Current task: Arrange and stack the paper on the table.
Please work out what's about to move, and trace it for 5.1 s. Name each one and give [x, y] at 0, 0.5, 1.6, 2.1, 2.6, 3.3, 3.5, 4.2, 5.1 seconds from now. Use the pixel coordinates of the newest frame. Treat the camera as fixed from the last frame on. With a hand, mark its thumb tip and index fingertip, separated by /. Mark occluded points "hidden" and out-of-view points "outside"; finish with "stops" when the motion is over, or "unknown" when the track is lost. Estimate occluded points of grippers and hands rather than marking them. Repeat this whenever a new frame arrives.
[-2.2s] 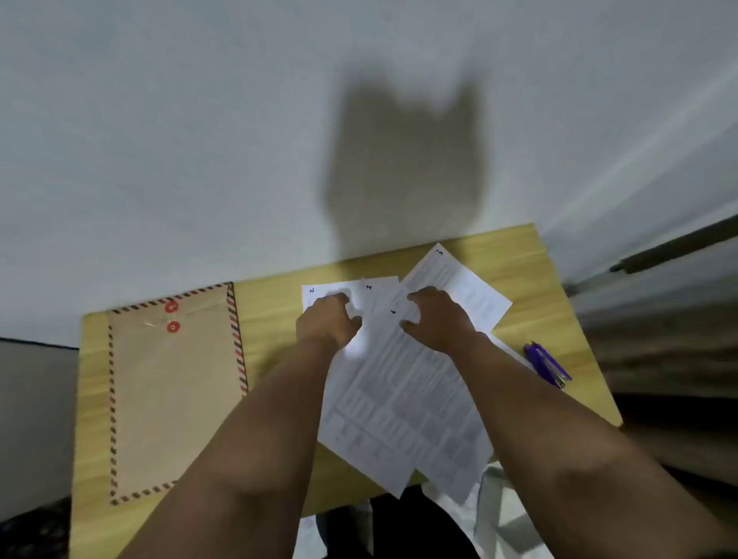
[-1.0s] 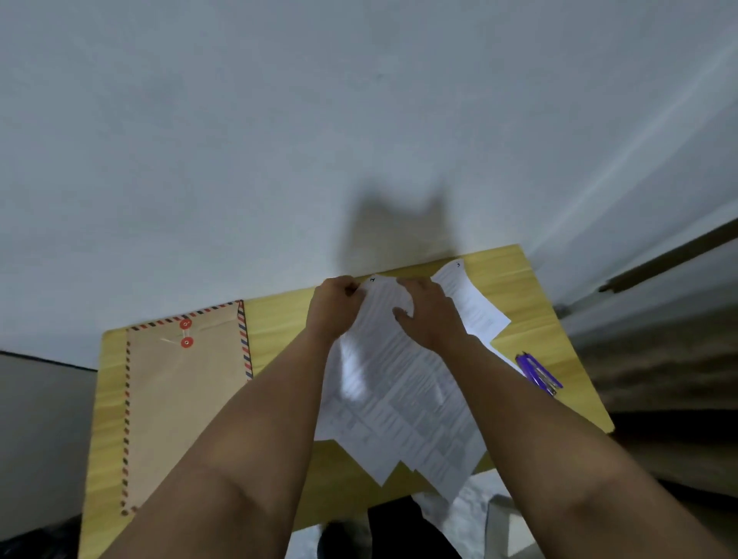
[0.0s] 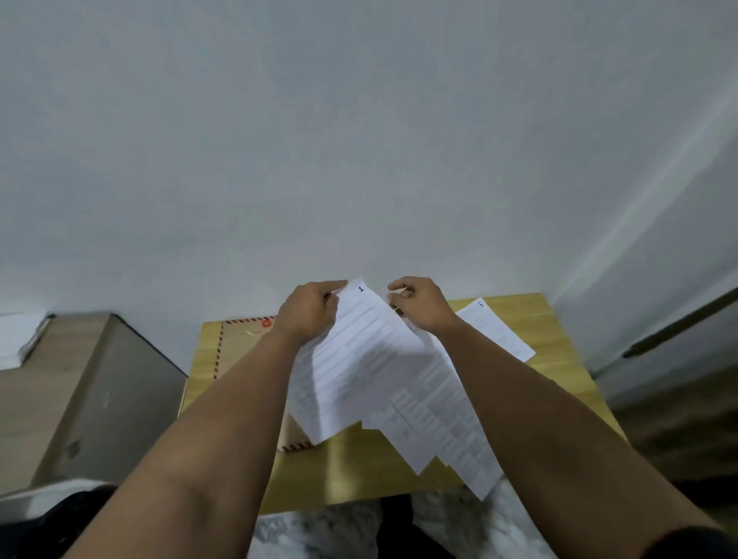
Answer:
printed sheet numbered 1: [340, 363] [337, 371] [299, 366] [270, 359] [281, 369] [388, 398] [400, 375] [404, 353] [399, 319]
printed sheet numbered 2: [413, 363] [402, 358] [381, 338] [352, 308] hidden hidden hidden hidden hidden
printed sheet numbered 3: [494, 337] [494, 337] [494, 337] [494, 337] [494, 337] [494, 337] [494, 337] [482, 333] [470, 283]
left hand: [330, 296]/[345, 281] [325, 324]/[339, 308] [284, 324]/[293, 307] [252, 302]/[263, 303] [262, 293]/[268, 301] [378, 337]/[390, 323] [397, 326]/[408, 313] [399, 319]/[404, 308] [388, 291]/[394, 295]
right hand: [392, 298]/[388, 293] [392, 329]/[390, 313] [364, 285]/[359, 285] [322, 256]/[323, 268] [310, 275]/[305, 283] [419, 336]/[411, 324] [452, 325]/[454, 320] [490, 335]/[507, 322] [489, 248]/[480, 246]

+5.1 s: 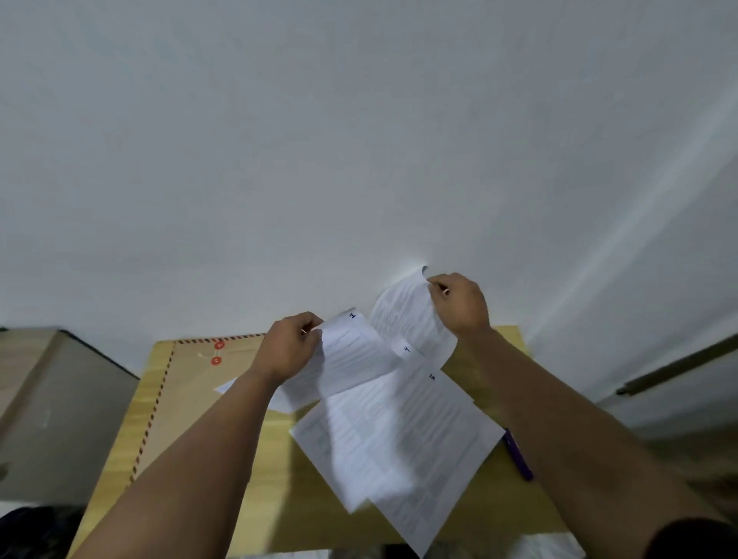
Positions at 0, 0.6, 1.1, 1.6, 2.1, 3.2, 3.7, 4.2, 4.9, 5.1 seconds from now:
printed sheet numbered 1: [323, 363] [256, 357] [259, 335] [322, 341] [339, 372] [335, 378] [313, 352] [244, 360] [280, 376] [302, 379]
printed sheet numbered 3: [413, 323] [293, 276] hidden hidden hidden hidden hidden hidden hidden hidden
printed sheet numbered 4: [392, 375] [392, 375] [392, 375] [392, 375] [392, 375] [397, 357] [361, 311] hidden hidden hidden
left hand: [315, 331]/[322, 336] [235, 303]/[232, 305] [229, 287]/[232, 295] [291, 294]/[296, 282] [323, 333]/[329, 337] [315, 347]/[319, 350] [289, 322]/[291, 327] [218, 316]/[222, 319] [255, 317]/[259, 318] [282, 322]/[288, 320]
right hand: [435, 286]/[428, 282] [319, 286]/[311, 281] [317, 281]/[306, 289] [368, 303]/[362, 295] [441, 375]/[438, 368] [407, 332]/[410, 335] [360, 278]/[358, 285] [266, 289]/[258, 298] [312, 312]/[313, 302] [369, 368]/[374, 352]

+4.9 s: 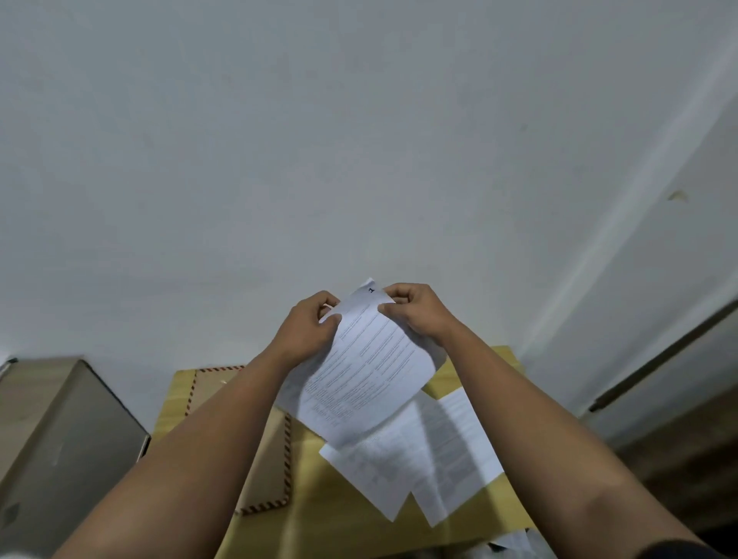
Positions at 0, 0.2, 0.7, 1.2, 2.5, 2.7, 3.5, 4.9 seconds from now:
printed sheet numbered 1: [357, 367] [364, 376] [394, 372] [398, 373] [416, 331] [416, 335] [340, 443] [335, 403]
printed sheet numbered 5: [455, 455] [455, 455] [449, 451] [445, 459] [400, 288] hidden hidden hidden
printed sheet numbered 6: [386, 455] [386, 455] [386, 455] [386, 455] [386, 455] [386, 455] [388, 443] [359, 326]
left hand: [336, 317]/[340, 317] [348, 325]/[353, 324] [372, 342]/[381, 329] [369, 353]/[383, 335] [380, 309]/[384, 315] [387, 310]/[380, 305] [305, 407]/[310, 413] [297, 361]/[304, 357]
right hand: [383, 311]/[380, 304] [421, 363]/[419, 353] [480, 414]/[486, 402] [469, 416]/[478, 396] [416, 289]/[409, 298] [417, 300]/[408, 299] [403, 411]/[409, 387] [401, 349]/[404, 357]

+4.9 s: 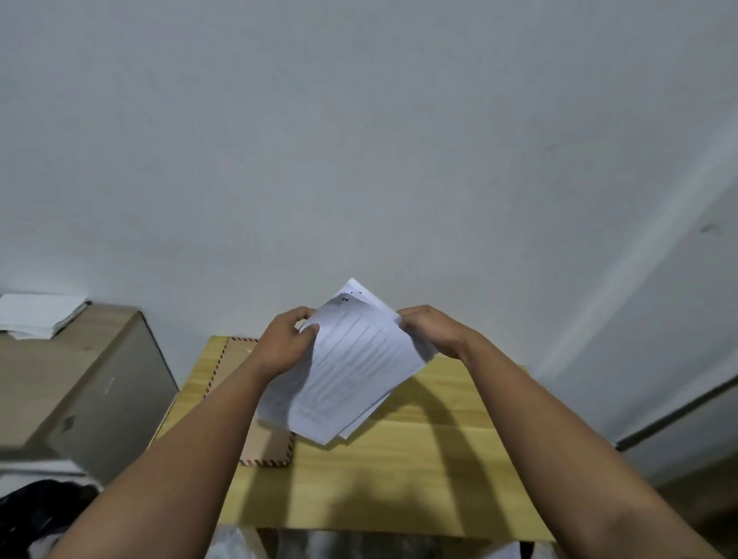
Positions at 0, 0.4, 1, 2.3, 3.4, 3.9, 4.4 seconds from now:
printed sheet numbered 1: [340, 369] [335, 369] [402, 364] [446, 355] [455, 362] [452, 373] [416, 353]
left hand: [313, 327]/[320, 325] [310, 319]/[314, 320] [364, 325]/[363, 333] [414, 320]/[417, 337] [416, 339]/[425, 339] [418, 330]/[427, 336] [406, 325]/[400, 330]
right hand: [405, 331]/[407, 340] [381, 325]/[377, 321] [446, 354]/[446, 345] [468, 358]/[471, 354] [474, 356]/[473, 352] [472, 356]/[470, 353] [448, 325]/[446, 324]

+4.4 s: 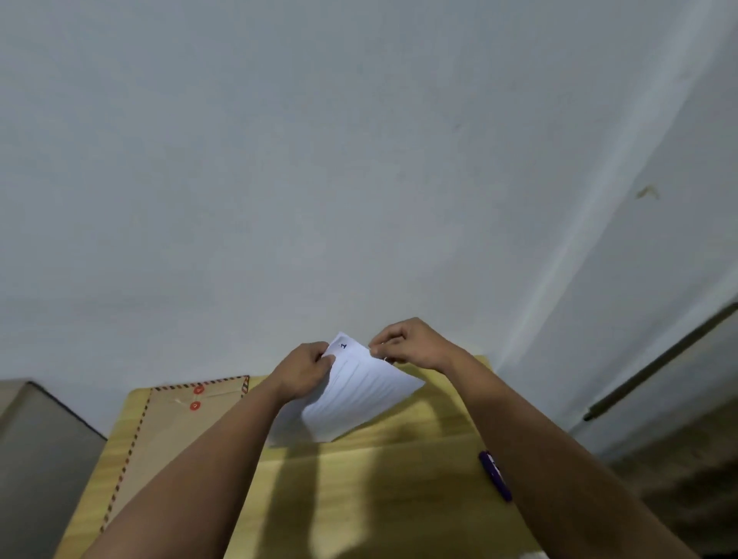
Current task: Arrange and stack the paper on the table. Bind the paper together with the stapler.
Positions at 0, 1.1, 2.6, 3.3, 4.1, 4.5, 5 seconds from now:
printed sheet numbered 1: [340, 392] [291, 508] [388, 462] [389, 447] [363, 410] [321, 432] [291, 442]
purple stapler: [496, 476] [496, 476] [476, 437] [471, 410] [435, 380] [393, 387] [363, 401]
left hand: [328, 357]/[319, 368] [311, 432]/[313, 446] [398, 415]/[407, 403] [397, 410]/[412, 394] [365, 367]/[382, 360] [336, 365]/[365, 352] [315, 377]/[350, 364]
right hand: [373, 352]/[372, 350] [339, 421]/[331, 443] [468, 427]/[477, 433] [472, 413]/[463, 420] [425, 362]/[420, 379] [374, 388]/[374, 375] [346, 400]/[351, 394]

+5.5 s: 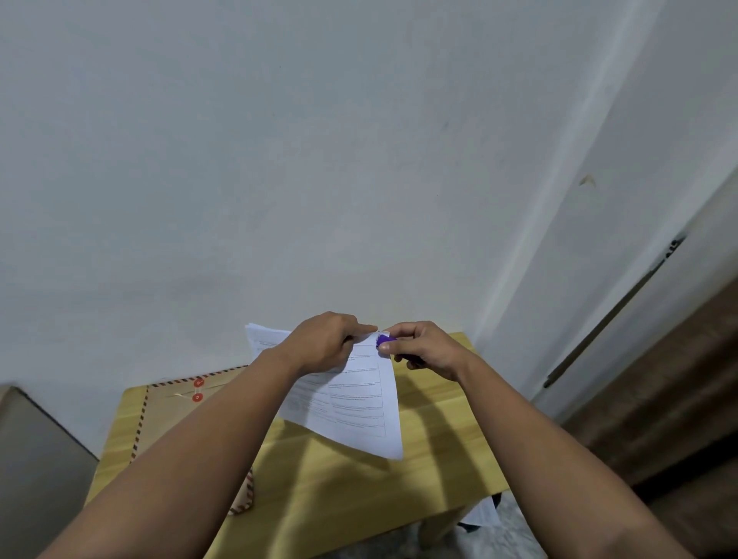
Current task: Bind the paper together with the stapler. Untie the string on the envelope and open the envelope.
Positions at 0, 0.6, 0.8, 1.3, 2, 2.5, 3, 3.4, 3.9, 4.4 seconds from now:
printed sheet numbered 1: [332, 390] [335, 398] [340, 400] [350, 392] [355, 406] [347, 404] [365, 426] [381, 417] [392, 416] [381, 420]
purple stapler: [397, 348] [405, 358] [404, 359] [412, 350] [423, 365] [438, 378] [481, 413] [476, 391] [466, 384] [462, 393]
left hand: [350, 333]/[378, 326] [353, 338]/[381, 330] [356, 341]/[384, 337] [363, 332]/[387, 342] [365, 337]/[394, 343] [355, 355]/[384, 364] [373, 383]/[391, 383] [395, 381]/[400, 377] [388, 380]/[383, 369] [242, 412]/[234, 398]
right hand: [381, 350]/[379, 345] [384, 352]/[394, 356] [383, 354]/[392, 356] [382, 335]/[397, 351] [380, 343]/[408, 352] [418, 341]/[416, 373] [466, 430]/[472, 427] [471, 418]/[473, 405] [457, 401]/[462, 386] [349, 390]/[347, 379]

